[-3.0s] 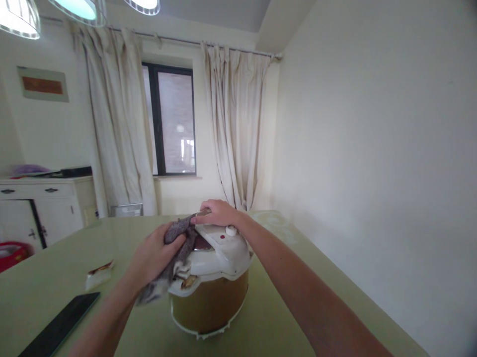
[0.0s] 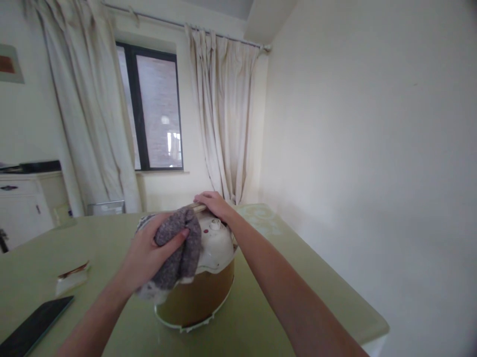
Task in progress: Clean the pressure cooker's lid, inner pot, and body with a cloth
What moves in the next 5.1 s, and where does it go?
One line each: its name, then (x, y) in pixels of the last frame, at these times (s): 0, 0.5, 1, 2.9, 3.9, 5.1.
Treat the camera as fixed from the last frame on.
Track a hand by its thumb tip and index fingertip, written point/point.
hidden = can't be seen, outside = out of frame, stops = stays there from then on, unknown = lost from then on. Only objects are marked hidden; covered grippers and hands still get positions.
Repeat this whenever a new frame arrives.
grey patterned cloth: (173, 253) (170, 282) (167, 308) (141, 256) (184, 247) hidden

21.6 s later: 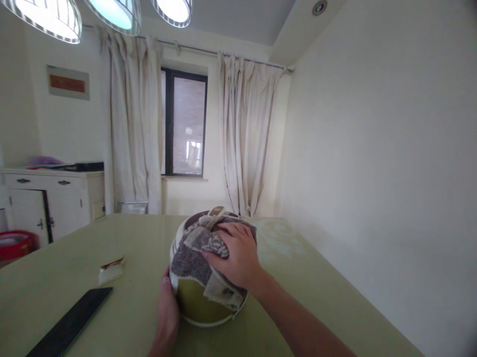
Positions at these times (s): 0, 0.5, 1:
grey patterned cloth: (211, 256) (225, 239) (236, 211)
right hand: (204, 257)/(210, 240) (225, 228)/(229, 221) (233, 202)/(239, 206)

